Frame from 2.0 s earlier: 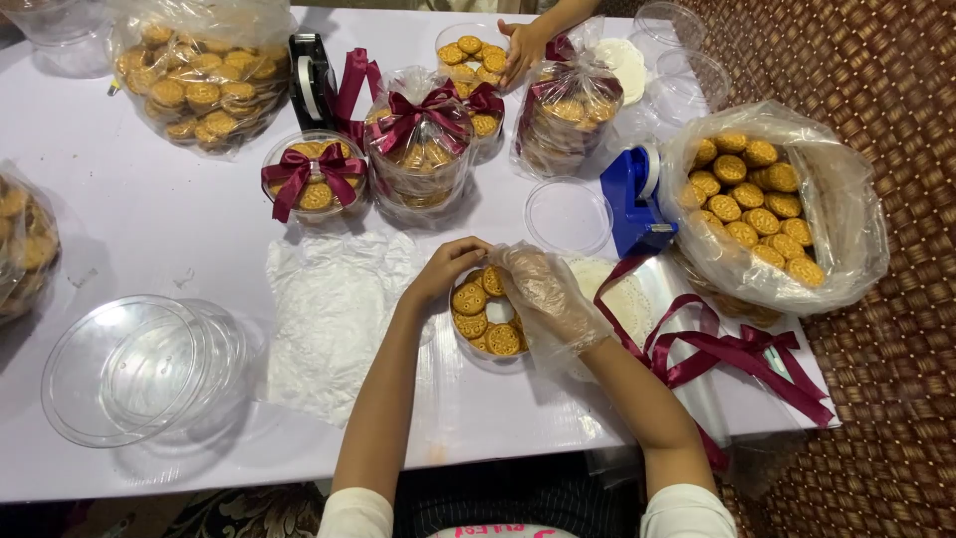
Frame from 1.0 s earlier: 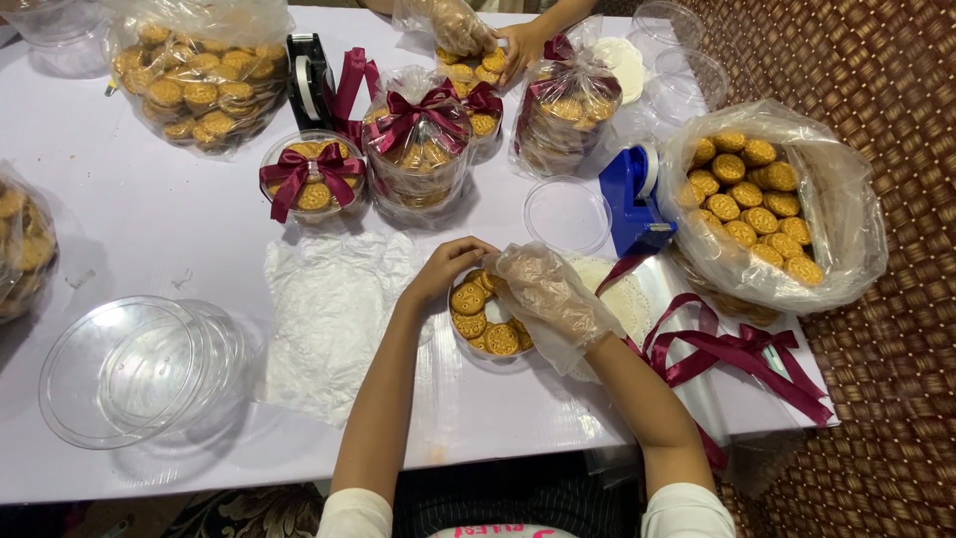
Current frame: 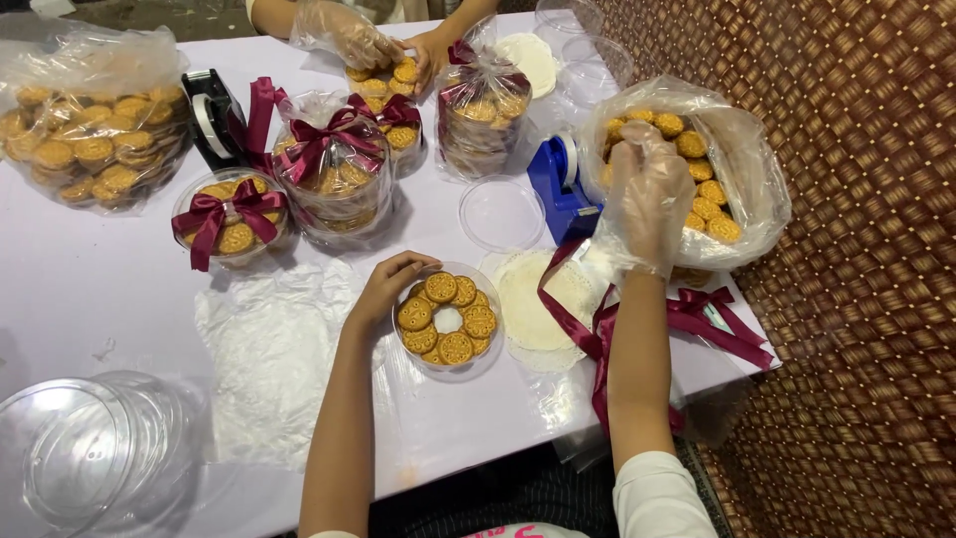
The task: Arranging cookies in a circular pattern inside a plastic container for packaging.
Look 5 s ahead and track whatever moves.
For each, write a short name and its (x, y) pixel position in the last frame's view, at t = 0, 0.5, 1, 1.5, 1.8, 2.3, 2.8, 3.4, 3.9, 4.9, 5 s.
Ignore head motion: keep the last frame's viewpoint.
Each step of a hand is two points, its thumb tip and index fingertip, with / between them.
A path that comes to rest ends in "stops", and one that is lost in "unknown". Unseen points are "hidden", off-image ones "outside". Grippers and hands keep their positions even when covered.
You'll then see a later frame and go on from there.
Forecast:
round golden cookie: hidden hidden hidden (656, 143) (566, 159) (472, 281) (472, 305) (472, 305) (470, 306) (478, 302) (478, 302)
right hand: (616, 139)/(614, 130) (616, 172)/(626, 163) (614, 173)/(619, 162) (644, 141)/(656, 146) (575, 160)/(577, 153) (451, 267)/(459, 265) (457, 293)/(456, 290) (458, 290)/(461, 285) (451, 311)/(452, 299) (550, 209)/(551, 196) (576, 188)/(578, 178)

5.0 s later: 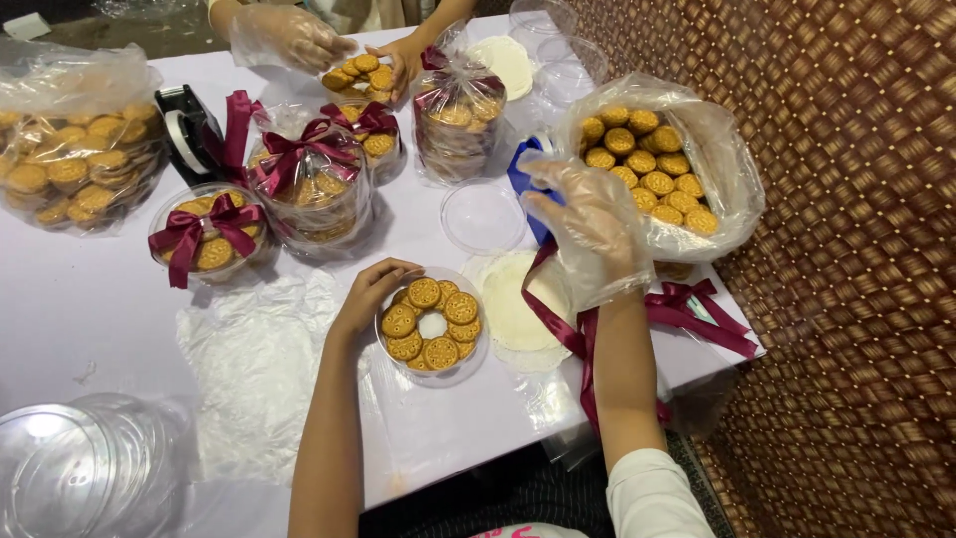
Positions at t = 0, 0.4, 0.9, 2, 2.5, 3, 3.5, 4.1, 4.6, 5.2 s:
round golden cookie: hidden hidden hidden (625, 171) (626, 147) (527, 197) (424, 327) (411, 341) (414, 352) (416, 351)
right hand: (552, 190)/(554, 179) (616, 170)/(620, 166) (624, 181)/(636, 192) (629, 183)/(632, 173) (643, 162)/(640, 154) (532, 205)/(541, 163) (404, 313)/(390, 305) (394, 348)/(389, 333) (409, 330)/(402, 318) (423, 355)/(423, 336)

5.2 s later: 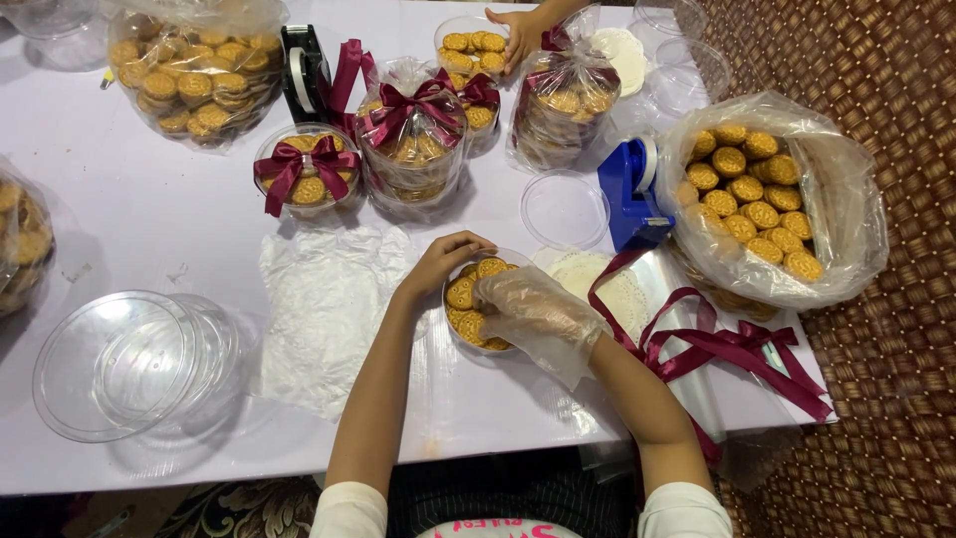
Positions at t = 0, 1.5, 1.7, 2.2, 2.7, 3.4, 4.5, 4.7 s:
right hand: (482, 331)/(484, 313) (489, 312)/(487, 312) (478, 296)/(478, 294) (491, 324)/(484, 310) (493, 321)/(491, 313) (552, 303)/(551, 293) (638, 305)/(644, 292) (669, 307)/(678, 294)

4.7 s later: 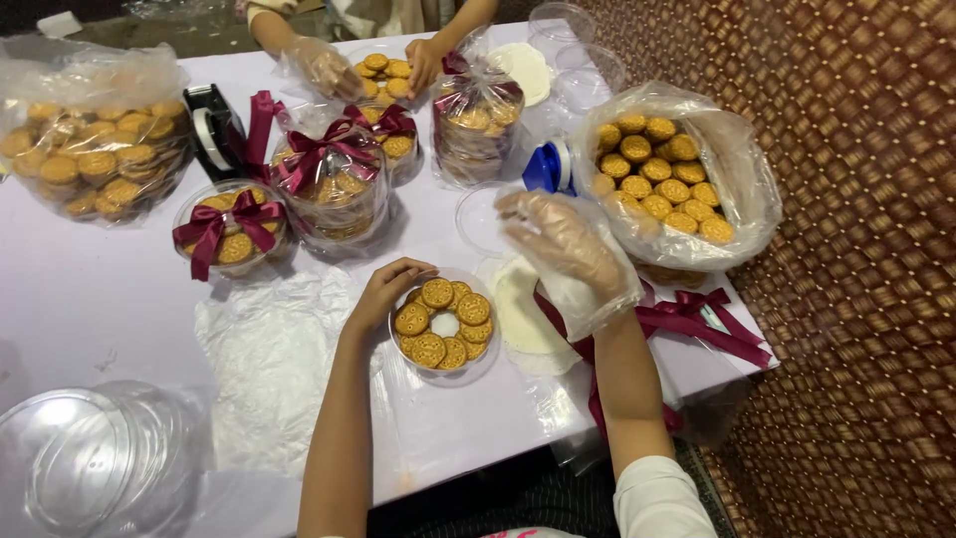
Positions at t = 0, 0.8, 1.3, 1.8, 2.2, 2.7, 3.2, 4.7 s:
round golden cookie: hidden hidden hidden hidden (655, 187) (489, 284) (453, 330) (465, 351)
right hand: (612, 292)/(618, 278) (634, 212)/(648, 200) (649, 199)/(655, 207) (653, 199)/(650, 202) (609, 200)/(604, 196) (484, 280)/(474, 278) (444, 328)/(438, 328) (477, 313)/(461, 306)

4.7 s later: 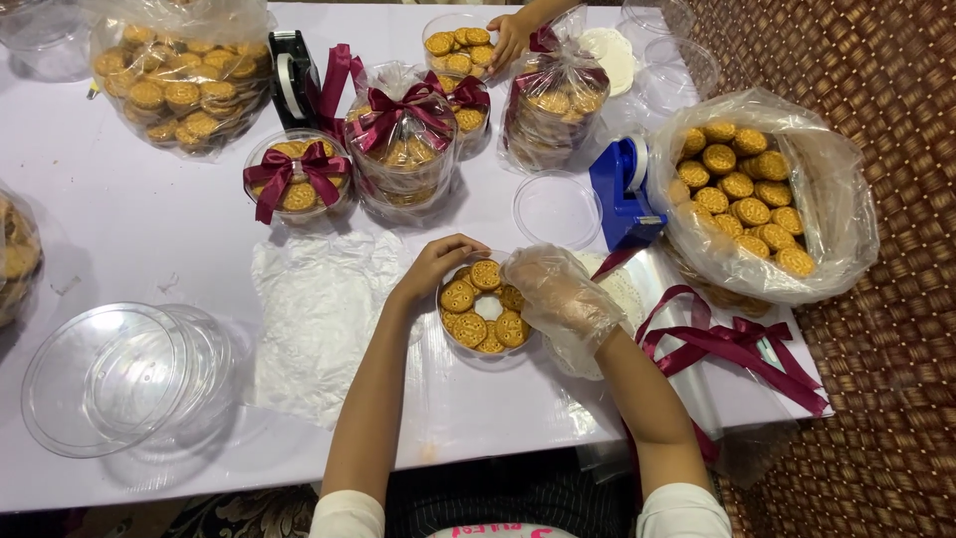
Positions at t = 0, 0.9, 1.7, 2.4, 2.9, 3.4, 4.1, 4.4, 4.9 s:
right hand: (530, 292)/(514, 283) (524, 292)/(505, 278) (497, 276)/(511, 258) (475, 299)/(485, 280) (472, 302)/(490, 281) (486, 316)/(487, 311) (507, 281)/(513, 286) (504, 282)/(509, 277) (496, 309)/(500, 295)

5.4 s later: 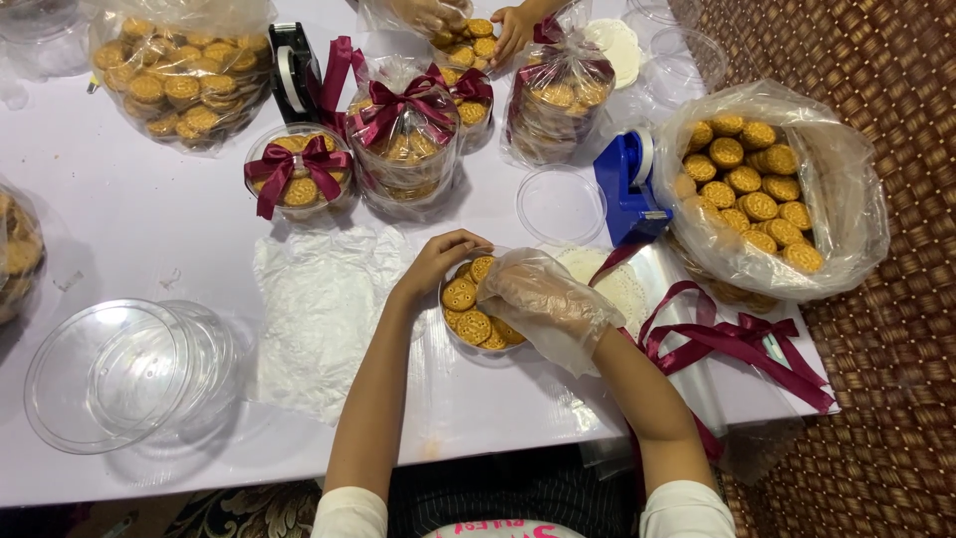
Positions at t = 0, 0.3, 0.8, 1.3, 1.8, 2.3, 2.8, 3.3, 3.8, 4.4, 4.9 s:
round golden cookie: hidden hidden hidden hidden hidden hidden hidden (738, 173) (628, 178) (497, 293) (492, 301)
right hand: (478, 307)/(486, 301) (480, 307)/(489, 290) (482, 316)/(490, 298) (641, 207)/(640, 194) (711, 186)/(734, 180) (686, 188)/(700, 182) (692, 187)/(698, 178) (728, 169)/(736, 156) (633, 175)/(629, 169) (500, 249)/(505, 256) (495, 279)/(506, 281)

